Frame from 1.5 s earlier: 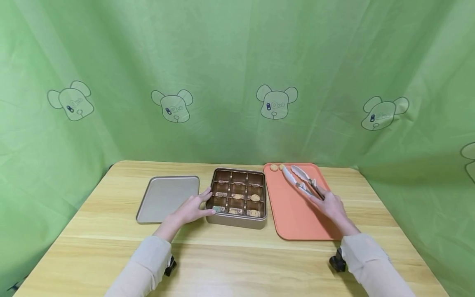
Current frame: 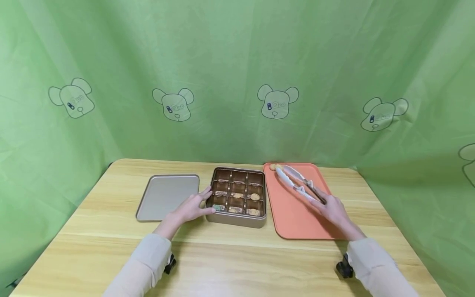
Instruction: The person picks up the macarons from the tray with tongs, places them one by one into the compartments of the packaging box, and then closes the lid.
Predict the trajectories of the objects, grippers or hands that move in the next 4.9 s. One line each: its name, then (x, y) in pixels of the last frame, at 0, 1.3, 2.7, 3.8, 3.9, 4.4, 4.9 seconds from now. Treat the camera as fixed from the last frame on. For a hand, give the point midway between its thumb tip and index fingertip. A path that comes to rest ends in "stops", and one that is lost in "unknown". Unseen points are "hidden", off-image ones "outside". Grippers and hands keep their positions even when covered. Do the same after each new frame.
white-tipped metal tongs: (302, 186) (297, 184) (293, 181) (300, 183) (300, 183) (293, 183) (278, 185)
small tan macaron: (279, 167) (252, 183) stops
small tan macaron: (272, 167) (272, 167) (272, 167) (277, 165) (276, 164) (266, 163) (248, 167)
right hand: (323, 191) (318, 190) (308, 184) (319, 188) (319, 188) (312, 188) (297, 190)

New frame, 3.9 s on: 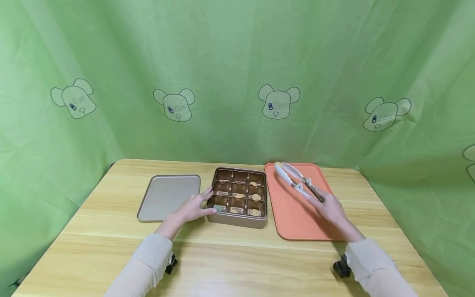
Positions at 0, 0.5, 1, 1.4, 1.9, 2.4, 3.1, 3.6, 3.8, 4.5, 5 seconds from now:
white-tipped metal tongs: (301, 183) (294, 184) (279, 186) (273, 187) (282, 186) (308, 184) (333, 189) (352, 195) (359, 198) (365, 206) (364, 209)
small tan macaron: (278, 164) (267, 163) (249, 168) (240, 183) stops
right hand: (321, 188) (314, 188) (299, 191) (294, 191) (302, 192) (324, 188) (351, 199) (369, 204) (371, 208) (380, 216) (382, 217)

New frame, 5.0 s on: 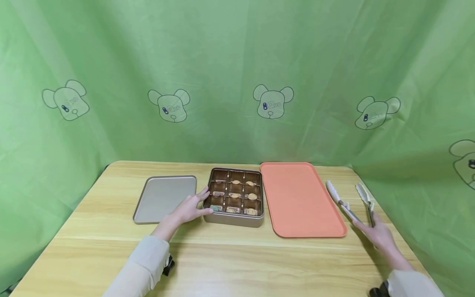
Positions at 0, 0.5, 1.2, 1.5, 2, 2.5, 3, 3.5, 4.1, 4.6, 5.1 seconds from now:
left hand: (224, 200) (224, 200) (224, 200) (224, 201) (223, 202) (201, 201) (176, 201) (152, 211) (149, 219) (152, 217) (156, 217)
right hand: (374, 212) (373, 214) (372, 219) (362, 209) (337, 204) (305, 201) (260, 208) (231, 218) (208, 220) (203, 214) (200, 211)

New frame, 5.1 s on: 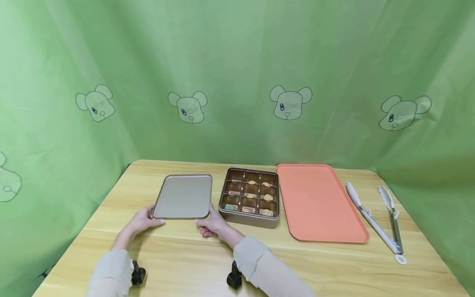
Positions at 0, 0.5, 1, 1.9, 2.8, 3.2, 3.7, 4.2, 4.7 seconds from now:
square metal box lid: (183, 196) (181, 197) (180, 189) (219, 170) (243, 183) (248, 183) (252, 177) (252, 172) (256, 180)
left hand: (174, 214) (168, 210) (168, 208) (200, 186) (220, 182) (225, 182) (230, 177) (229, 174) (235, 180)
right hand: (216, 210) (217, 207) (219, 201) (262, 186) (290, 180) (296, 174) (301, 170) (300, 174) (304, 178)

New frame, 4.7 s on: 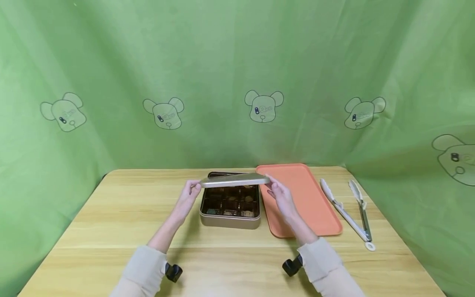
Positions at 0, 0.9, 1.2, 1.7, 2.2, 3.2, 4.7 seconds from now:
square metal box lid: (235, 180) (233, 190) stops
left hand: (214, 182) (217, 193) (216, 195) (216, 196) (216, 197) (217, 197) (218, 193)
right hand: (280, 176) (278, 194) (275, 197) (273, 197) (272, 199) (272, 197) (265, 192)

